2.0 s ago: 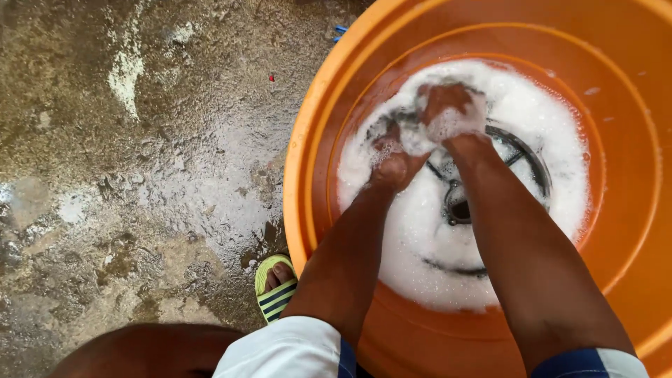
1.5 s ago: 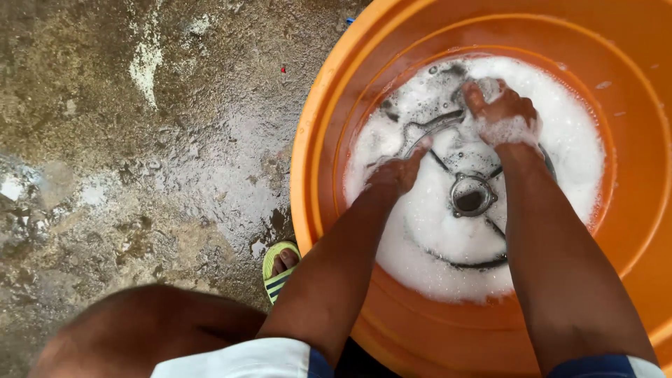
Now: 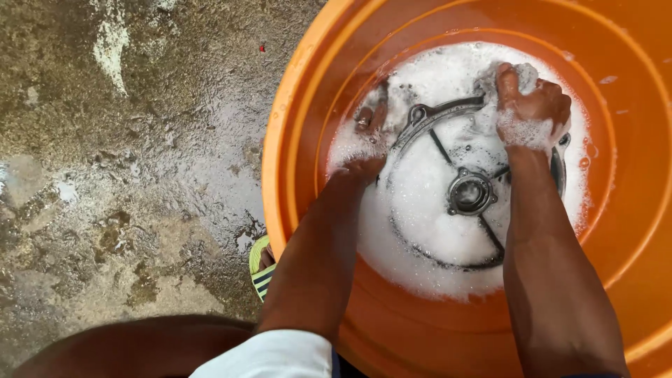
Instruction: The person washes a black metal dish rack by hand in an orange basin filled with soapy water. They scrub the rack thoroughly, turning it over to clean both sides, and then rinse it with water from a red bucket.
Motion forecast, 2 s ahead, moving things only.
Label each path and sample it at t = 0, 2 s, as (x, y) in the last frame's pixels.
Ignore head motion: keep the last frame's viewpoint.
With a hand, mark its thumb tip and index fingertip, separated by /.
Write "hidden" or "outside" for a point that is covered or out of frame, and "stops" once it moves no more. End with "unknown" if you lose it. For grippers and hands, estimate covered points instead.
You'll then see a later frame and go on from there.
round black metal rack: (469, 191) (448, 163)
grey soapy scrubbing pad: (510, 84) (538, 112)
left hand: (374, 120)/(380, 106) (376, 148)/(369, 144)
right hand: (511, 90)/(538, 93) (553, 94)/(553, 126)

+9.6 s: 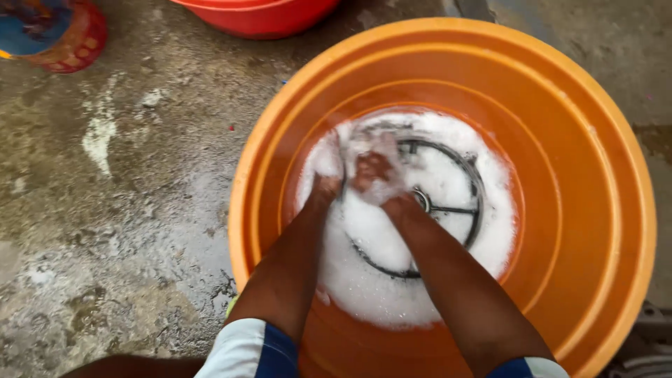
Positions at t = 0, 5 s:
grey soapy scrubbing pad: (376, 149) (411, 196)
left hand: (333, 142)/(330, 139) (363, 165)/(348, 168)
right hand: (390, 138)/(390, 160) (392, 228)/(387, 214)

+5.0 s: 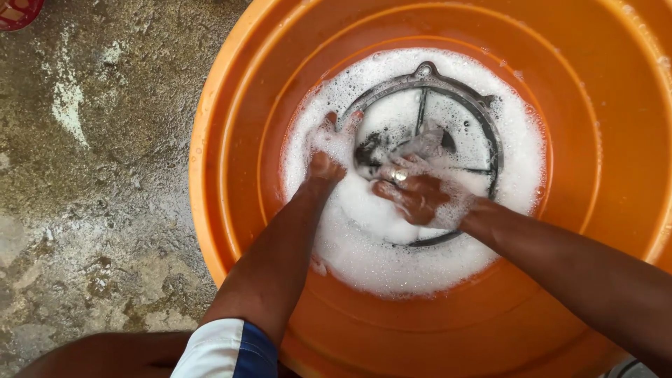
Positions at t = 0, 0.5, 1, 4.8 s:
round black metal rack: (418, 160) (423, 163) (423, 157) (437, 159)
grey soapy scrubbing pad: (416, 153) (428, 145) (415, 143) (471, 60)
left hand: (357, 115)/(341, 119) (369, 118)/(342, 116) (354, 122)/(347, 112) (355, 123)/(352, 110)
right hand: (394, 194)/(387, 177) (410, 180)/(410, 159) (438, 137)/(435, 133) (449, 79)/(448, 79)

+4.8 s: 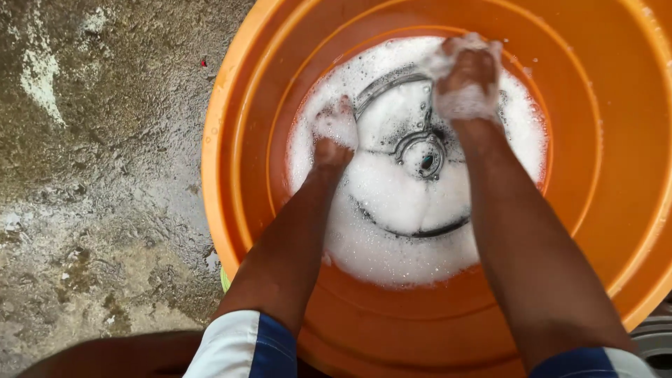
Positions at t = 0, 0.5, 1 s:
round black metal rack: (422, 154) (425, 161) (429, 167)
grey soapy scrubbing pad: (458, 57) (477, 75) (369, 108)
left hand: (342, 117)/(339, 103) (334, 130)/(338, 109) (328, 109)/(348, 125)
right hand: (437, 74)/(436, 75) (473, 82)/(474, 88) (385, 130)/(360, 127)

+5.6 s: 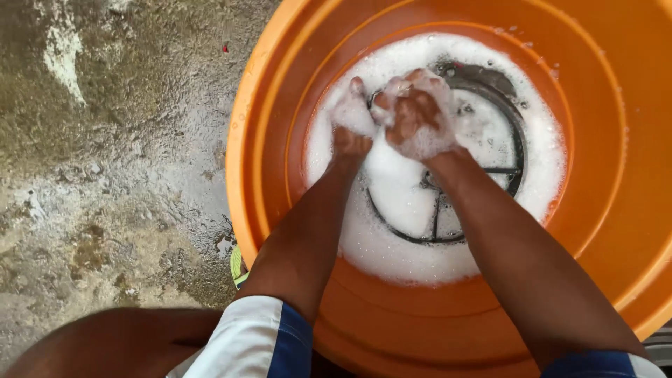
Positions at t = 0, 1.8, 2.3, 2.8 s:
round black metal rack: (442, 168) (439, 164) (433, 163) (433, 157)
grey soapy scrubbing pad: (410, 90) (383, 112) (382, 92) (431, 58)
left hand: (360, 81)/(366, 97) (329, 114)/(336, 108) (321, 124)/(332, 115) (380, 113)/(366, 107)
right hand: (422, 88)/(416, 81) (390, 142)/(382, 130) (419, 122)/(382, 88) (428, 67)/(436, 36)

